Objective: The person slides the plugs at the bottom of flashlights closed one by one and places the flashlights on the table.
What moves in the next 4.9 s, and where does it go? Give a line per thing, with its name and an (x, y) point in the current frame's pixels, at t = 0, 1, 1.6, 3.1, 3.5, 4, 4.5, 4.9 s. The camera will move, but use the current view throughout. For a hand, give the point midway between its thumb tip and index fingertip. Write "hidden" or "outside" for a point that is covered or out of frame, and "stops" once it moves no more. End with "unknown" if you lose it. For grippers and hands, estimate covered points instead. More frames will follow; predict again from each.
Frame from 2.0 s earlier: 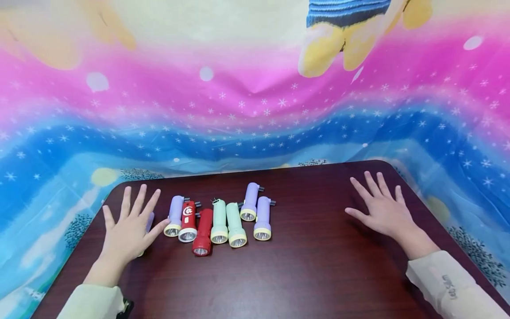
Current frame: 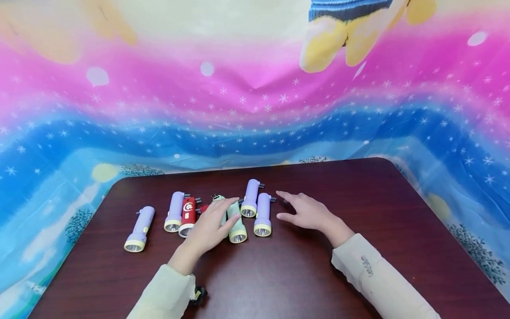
left hand: (242, 209) (260, 212) (262, 213) (262, 209) (261, 207) (260, 208) (260, 211) (261, 214)
right hand: (280, 205) (270, 204) (268, 204) (268, 200) (268, 199) (267, 200) (266, 204) (266, 212)

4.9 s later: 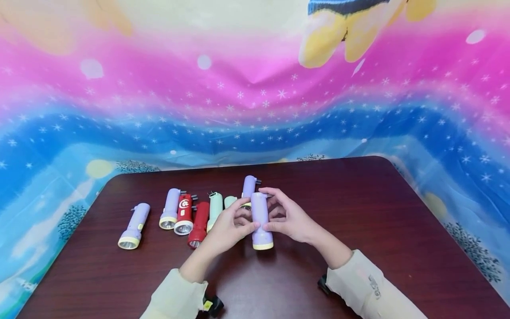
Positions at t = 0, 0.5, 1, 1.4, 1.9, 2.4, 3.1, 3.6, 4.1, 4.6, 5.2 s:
purple flashlight with yellow rim: (261, 222) (259, 227) (258, 229) (256, 229) (255, 226) (254, 227) stops

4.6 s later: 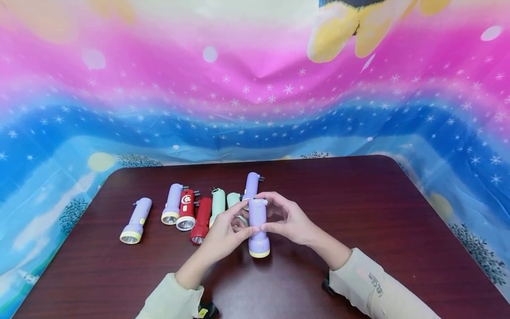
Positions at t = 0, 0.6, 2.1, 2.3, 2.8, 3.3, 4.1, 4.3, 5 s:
purple flashlight with yellow rim: (258, 229) (261, 228) (296, 221) (303, 223) (319, 230) (326, 230) stops
left hand: (258, 216) (261, 215) (295, 209) (302, 210) (318, 219) (324, 220) (325, 219) (325, 221) (327, 226)
right hand: (260, 213) (262, 212) (299, 205) (305, 208) (320, 213) (327, 213) stops

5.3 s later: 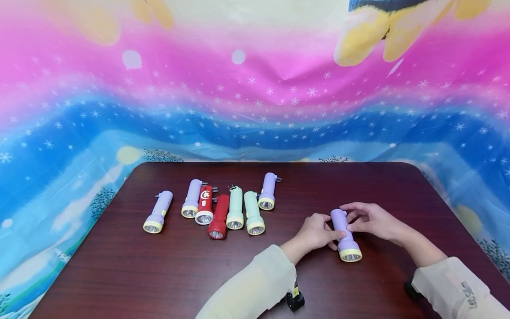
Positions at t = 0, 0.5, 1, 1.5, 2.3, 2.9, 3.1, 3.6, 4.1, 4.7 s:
left hand: (345, 232) (336, 226) (317, 217) (298, 206) (278, 184) (273, 182) (272, 183) (273, 185) (275, 184) (278, 185)

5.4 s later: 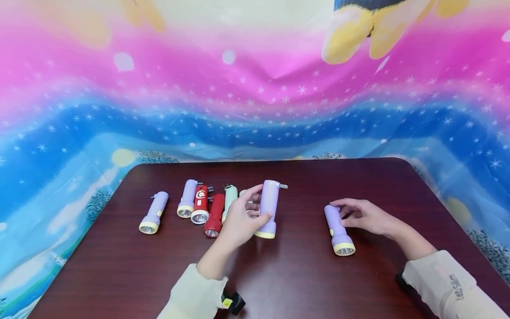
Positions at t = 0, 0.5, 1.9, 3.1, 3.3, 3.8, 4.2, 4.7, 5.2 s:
purple flashlight with yellow rim: (268, 209) (279, 227) (284, 222) stops
left hand: (270, 200) (281, 217) (286, 213) stops
right hand: (339, 215) (340, 214) (302, 201) (295, 206) stops

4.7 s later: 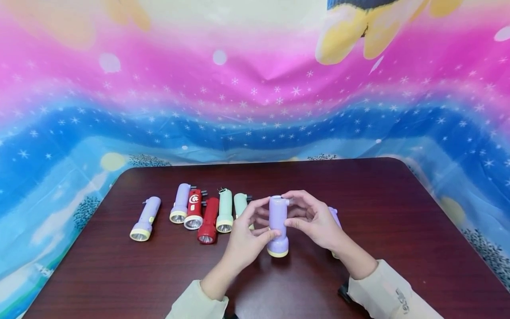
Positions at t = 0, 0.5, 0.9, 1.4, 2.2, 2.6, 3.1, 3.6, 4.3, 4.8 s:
purple flashlight with yellow rim: (278, 227) (278, 228) (278, 228) (278, 230) (288, 228) (293, 228) (298, 226) (303, 227) (306, 223) (312, 226)
left hand: (279, 215) (280, 217) (280, 218) (280, 219) (289, 216) (294, 215) (299, 214) (303, 215) (307, 212) (312, 214)
right hand: (287, 210) (287, 212) (285, 213) (283, 215) (293, 210) (298, 209) (303, 207) (308, 207) (313, 205) (328, 212)

